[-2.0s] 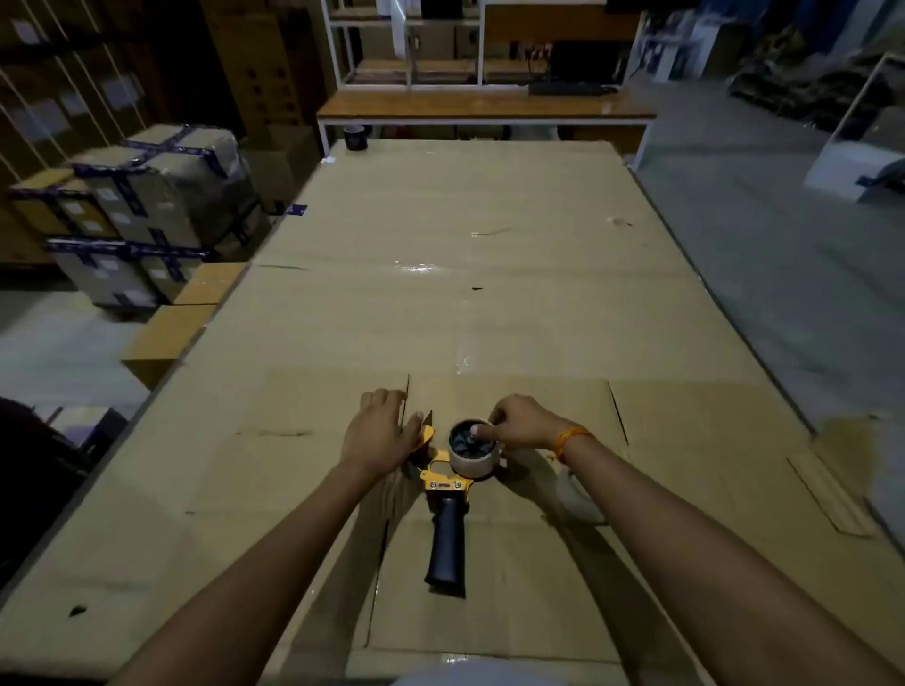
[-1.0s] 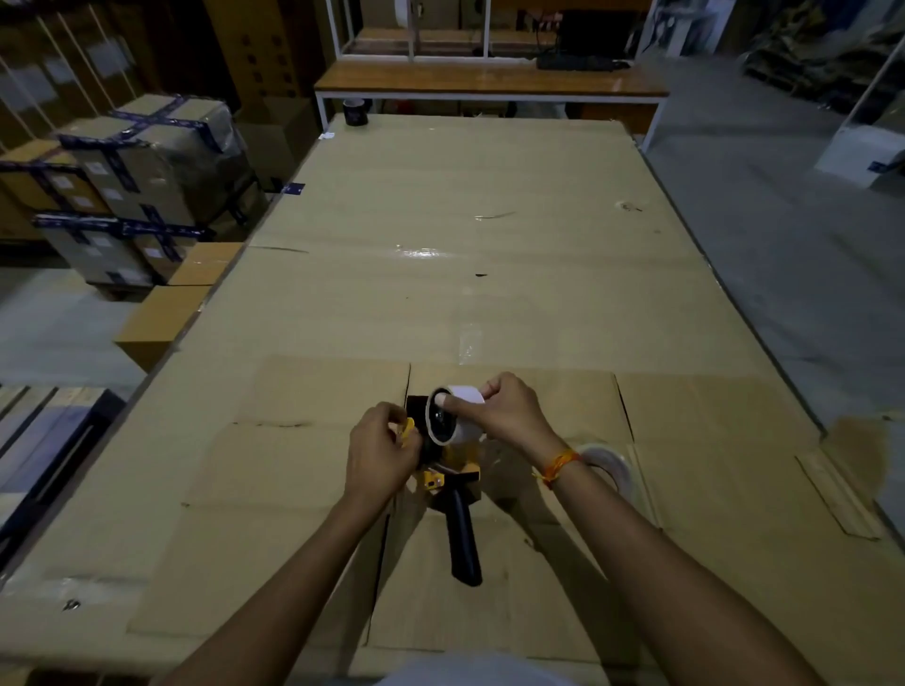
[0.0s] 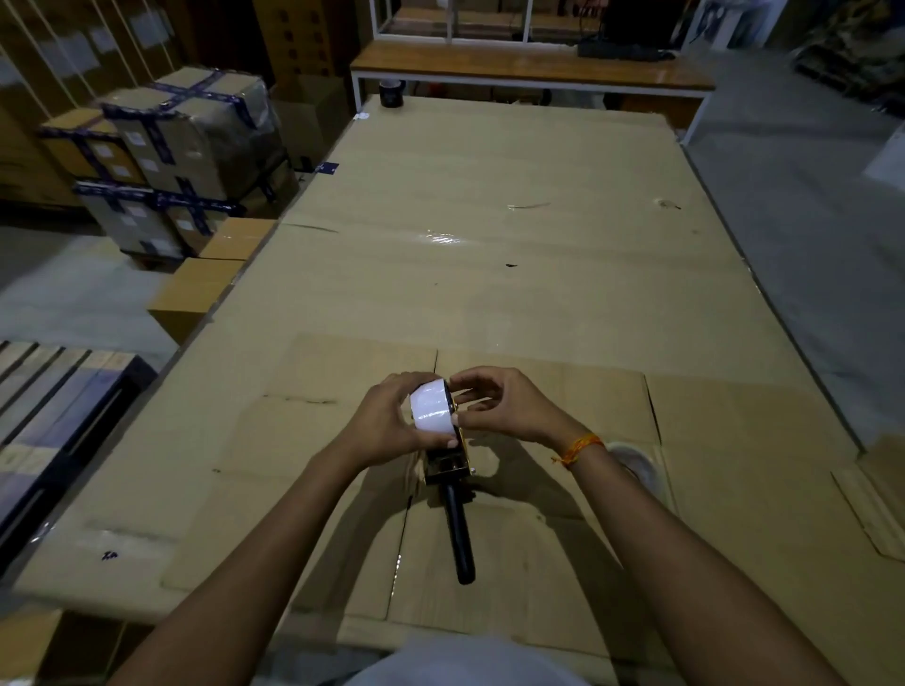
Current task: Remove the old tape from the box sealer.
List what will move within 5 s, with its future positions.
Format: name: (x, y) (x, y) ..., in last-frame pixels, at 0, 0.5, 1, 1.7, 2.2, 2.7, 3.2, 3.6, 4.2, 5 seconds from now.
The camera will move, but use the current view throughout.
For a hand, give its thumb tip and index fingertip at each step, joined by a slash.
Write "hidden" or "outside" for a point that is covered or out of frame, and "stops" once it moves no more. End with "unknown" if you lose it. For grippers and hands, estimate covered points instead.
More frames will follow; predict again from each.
yellow and black tape dispenser: (445, 465) (445, 469) (440, 469) (445, 470) (446, 475) (448, 475) (450, 479) (454, 484) (461, 481) (482, 469)
empty white tape core: (431, 409) (435, 409) (433, 411) (446, 410) (449, 410) (445, 414) (440, 417) (437, 421) (444, 417) (451, 398)
left hand: (452, 440)/(439, 377) (458, 437)/(448, 383) (457, 438)/(450, 378) (465, 437)/(457, 381) (471, 439)/(459, 387) (461, 440)/(451, 405) (454, 445)/(444, 404) (452, 452)/(430, 406) (464, 447)/(435, 401) (470, 424)/(429, 392)
right hand: (460, 420)/(455, 383) (455, 422)/(451, 388) (454, 422)/(446, 384) (413, 471)/(451, 438) (478, 460)/(469, 457) (476, 450)/(469, 456) (474, 446)/(467, 453) (476, 451)/(467, 459) (483, 443)/(477, 445) (480, 458)/(478, 461)

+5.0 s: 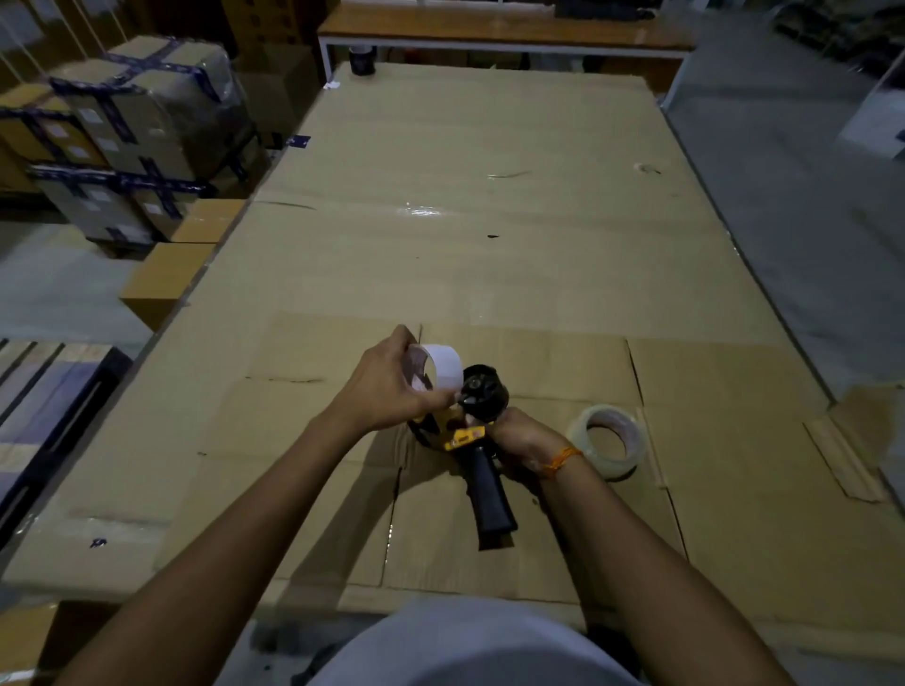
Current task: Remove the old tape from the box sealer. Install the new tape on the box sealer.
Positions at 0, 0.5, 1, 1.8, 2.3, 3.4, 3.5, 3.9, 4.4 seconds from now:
yellow and black tape dispenser: (468, 437) (489, 453) (486, 450) (493, 441) (494, 446) (484, 452) stops
empty white tape core: (434, 369) (483, 392) (537, 390) (600, 374) stops
clear tape roll: (607, 441) (607, 441) (607, 441) (607, 441) (625, 425) (489, 386) stops
left hand: (454, 393)/(411, 364) (499, 424)/(465, 386) (547, 423)/(516, 346) (506, 439)/(503, 415) (495, 450)/(493, 439) (464, 467)/(455, 456) (464, 467)/(455, 454) (460, 462)/(454, 445) (451, 449)/(453, 440)
right hand: (467, 427)/(465, 430) (497, 431)/(517, 412) (534, 428)/(540, 355) (582, 385)/(628, 360) (580, 461)/(626, 424) (471, 422)/(501, 364) (467, 417)/(499, 362) (471, 414)/(496, 373) (480, 410)/(494, 363)

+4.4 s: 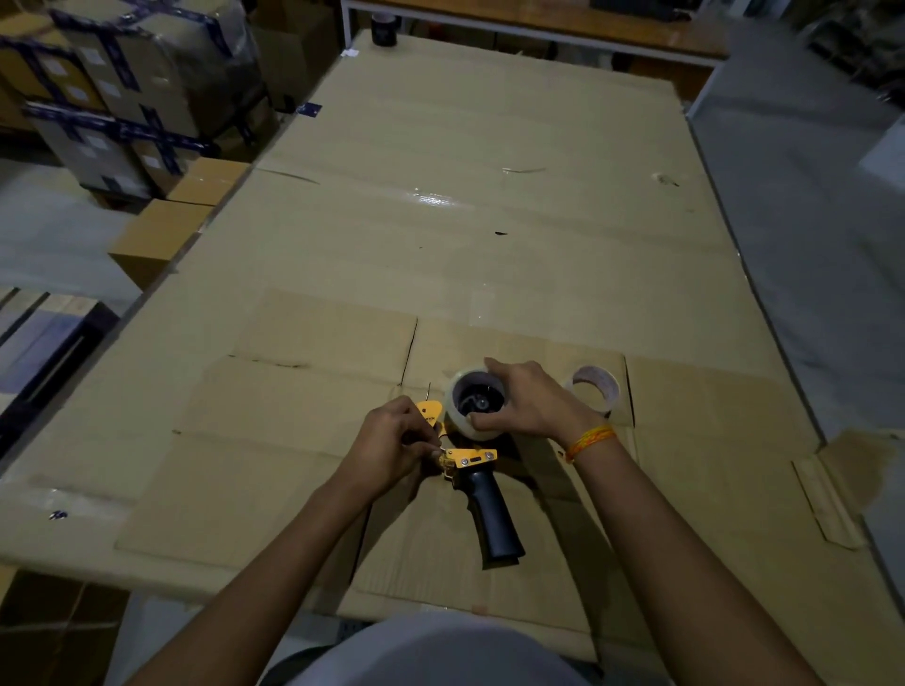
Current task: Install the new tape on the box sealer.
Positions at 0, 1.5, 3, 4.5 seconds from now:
clear tape roll: (478, 403) (476, 416) (475, 444) (485, 435)
left hand: (434, 455)/(437, 446) (430, 458)/(429, 442) (411, 442)/(412, 434) (440, 461)/(433, 437)
right hand: (469, 419)/(488, 370) (454, 447)/(485, 369) (468, 430)/(464, 421) (515, 440)/(491, 423)

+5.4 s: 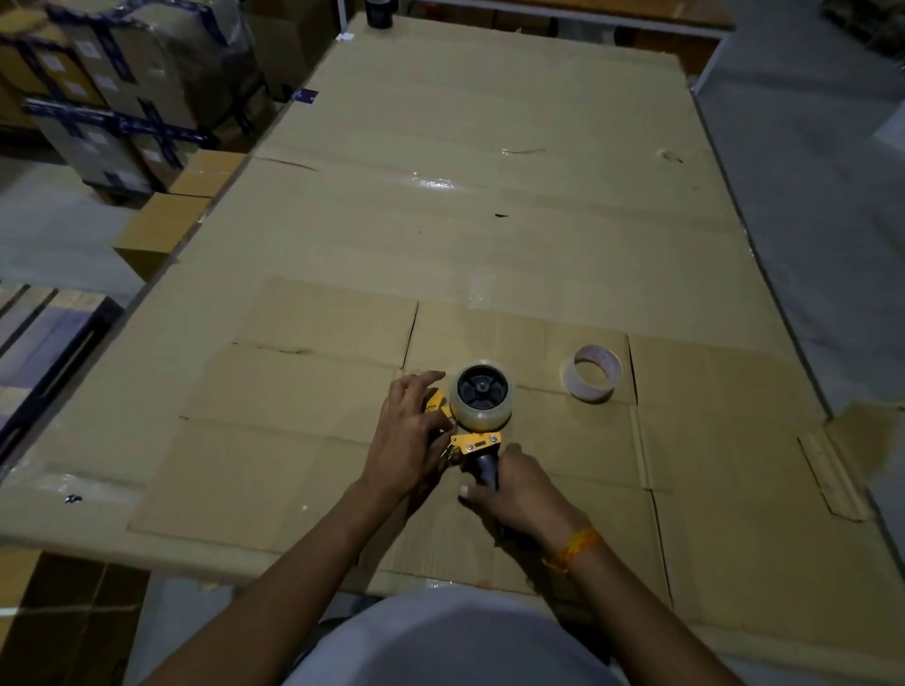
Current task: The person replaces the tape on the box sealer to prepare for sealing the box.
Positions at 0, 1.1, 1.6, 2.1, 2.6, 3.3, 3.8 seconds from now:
yellow and black tape dispenser: (477, 443) (492, 438) (502, 436) stops
left hand: (454, 434)/(447, 429) (433, 459)/(426, 452) (415, 434)/(412, 431) (415, 426)/(414, 422) (418, 414)/(420, 413) (407, 403)/(415, 396) (421, 418)/(425, 412)
right hand: (463, 485)/(497, 463) (506, 458)/(522, 441) (523, 460)/(530, 434) (526, 456)/(534, 432) (518, 455)/(534, 428) (507, 464)/(525, 420) (504, 459)/(529, 428)

